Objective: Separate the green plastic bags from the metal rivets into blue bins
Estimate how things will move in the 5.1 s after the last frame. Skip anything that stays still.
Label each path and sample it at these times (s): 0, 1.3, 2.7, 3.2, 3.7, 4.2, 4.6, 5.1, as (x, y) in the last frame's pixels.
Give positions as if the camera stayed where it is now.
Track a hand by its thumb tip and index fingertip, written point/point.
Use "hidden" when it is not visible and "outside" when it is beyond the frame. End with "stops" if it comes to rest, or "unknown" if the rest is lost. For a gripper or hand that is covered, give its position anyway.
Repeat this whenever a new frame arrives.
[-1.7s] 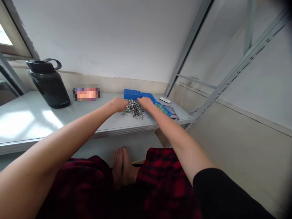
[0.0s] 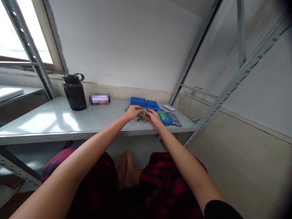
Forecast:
small green plastic bag: (144, 113) (143, 111) (146, 107) (145, 110) (144, 108) (144, 107) (142, 110) (141, 112)
left hand: (144, 110)/(144, 111) (142, 110)/(142, 110) (148, 111)/(149, 111) (145, 110)/(143, 104) (145, 108)/(141, 108) (146, 109)/(145, 104) (143, 110)/(141, 109) (140, 113)/(139, 112)

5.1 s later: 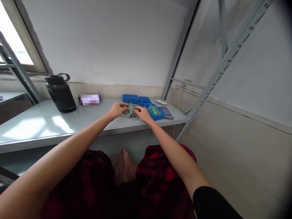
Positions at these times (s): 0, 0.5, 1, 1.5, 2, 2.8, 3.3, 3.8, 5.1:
small green plastic bag: (131, 108) (130, 108) (130, 105) (147, 103) (149, 108) hidden hidden hidden hidden
small green plastic bag: hidden hidden hidden hidden hidden hidden hidden (126, 102) (131, 106)
left hand: (131, 109)/(129, 109) (129, 107)/(130, 106) (130, 107)/(127, 102) (125, 106)/(124, 104) (124, 108)/(125, 107) (109, 115)/(111, 115) (109, 113)/(110, 113) (112, 114)/(112, 115) (131, 108)/(130, 109)
right hand: (132, 110)/(132, 111) (133, 106)/(132, 106) (132, 108)/(133, 108) (150, 104)/(148, 100) (152, 108)/(149, 107) (119, 110)/(119, 109) (121, 108)/(120, 108) (128, 99)/(128, 99) (132, 107)/(132, 107)

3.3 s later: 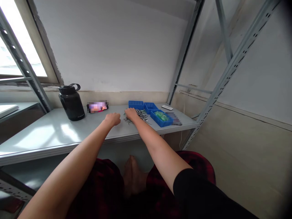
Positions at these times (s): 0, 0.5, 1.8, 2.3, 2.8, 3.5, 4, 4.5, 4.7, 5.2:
small green plastic bag: hidden (133, 108) (139, 113) (143, 113) (143, 114) (143, 110) (141, 113) (141, 114) (142, 111) (144, 113)
left hand: (118, 120)/(118, 120) (120, 121)/(120, 122) (140, 114)/(138, 116) (142, 115)/(140, 111) (143, 114)/(139, 113) (144, 113)/(142, 114) (141, 112)/(138, 110) (141, 111)/(137, 111) (144, 113)/(139, 114) (144, 114)/(143, 114)
right hand: (128, 115)/(127, 115) (135, 105)/(135, 105) (141, 114)/(141, 113) (144, 112)/(144, 113) (146, 112)/(144, 112) (137, 120)/(139, 113) (145, 113)/(143, 113) (145, 114)/(145, 111) (138, 120)/(139, 114) (143, 115)/(141, 113)

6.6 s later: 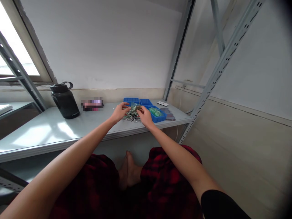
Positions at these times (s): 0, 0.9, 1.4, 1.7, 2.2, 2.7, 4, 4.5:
small green plastic bag: (134, 109) (154, 106) hidden hidden hidden hidden hidden hidden
small green plastic bag: hidden hidden (125, 112) (124, 110) (122, 101) (134, 107) (133, 110) (132, 111)
left hand: (132, 108)/(131, 106) (127, 112)/(128, 112) (110, 113)/(111, 115) (113, 114)/(114, 114) (113, 112)/(114, 112) (135, 110)/(133, 109) (132, 108)/(130, 107) (130, 107)/(129, 106)
right hand: (137, 110)/(135, 108) (156, 104)/(153, 104) (147, 102)/(148, 103) (126, 110)/(125, 110) (126, 101)/(124, 101) (137, 107)/(137, 107) (134, 112)/(135, 113) (134, 111)/(135, 112)

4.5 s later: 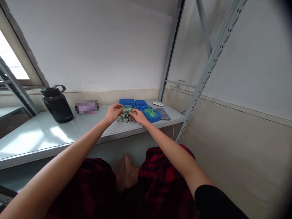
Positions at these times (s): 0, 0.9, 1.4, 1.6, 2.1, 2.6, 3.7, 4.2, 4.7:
small green plastic bag: (126, 112) (129, 110) (131, 107) (132, 102) (131, 109) (127, 109) hidden hidden hidden
left hand: (125, 108)/(123, 107) (128, 107)/(126, 108) (132, 104)/(131, 104) (129, 105)/(131, 104) (128, 108)/(129, 106) (127, 110)/(125, 107) (113, 114)/(115, 113) (114, 115)/(116, 116) (115, 116)/(116, 116)
right hand: (128, 112)/(130, 113) (128, 112)/(129, 108) (130, 108)/(132, 107) (130, 104)/(129, 104) (130, 109)/(129, 108) (128, 111)/(128, 110) (124, 115)/(123, 115) (118, 117)/(116, 117) (122, 114)/(121, 115)

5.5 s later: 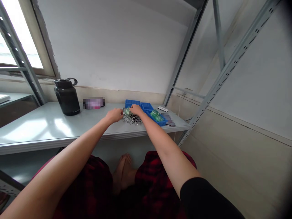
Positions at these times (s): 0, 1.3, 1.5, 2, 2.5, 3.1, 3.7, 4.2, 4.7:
small green plastic bag: (127, 111) (138, 113) (138, 113) (138, 113) (138, 113) (138, 113) (136, 112) (138, 111) (139, 112)
left hand: (121, 116)/(122, 117) (137, 114)/(135, 116) (136, 112)/(135, 114) (137, 111)/(137, 111) (137, 115)/(135, 112) (136, 113)/(136, 112) (136, 111)/(135, 107) (136, 110)/(136, 107) (137, 112)/(136, 113)
right hand: (130, 109)/(130, 111) (138, 115)/(138, 115) (140, 114)/(141, 119) (141, 111)/(139, 111) (139, 114)/(140, 109) (141, 115)/(139, 114) (135, 116)/(136, 112) (140, 113)/(141, 109) (138, 114)/(138, 113)

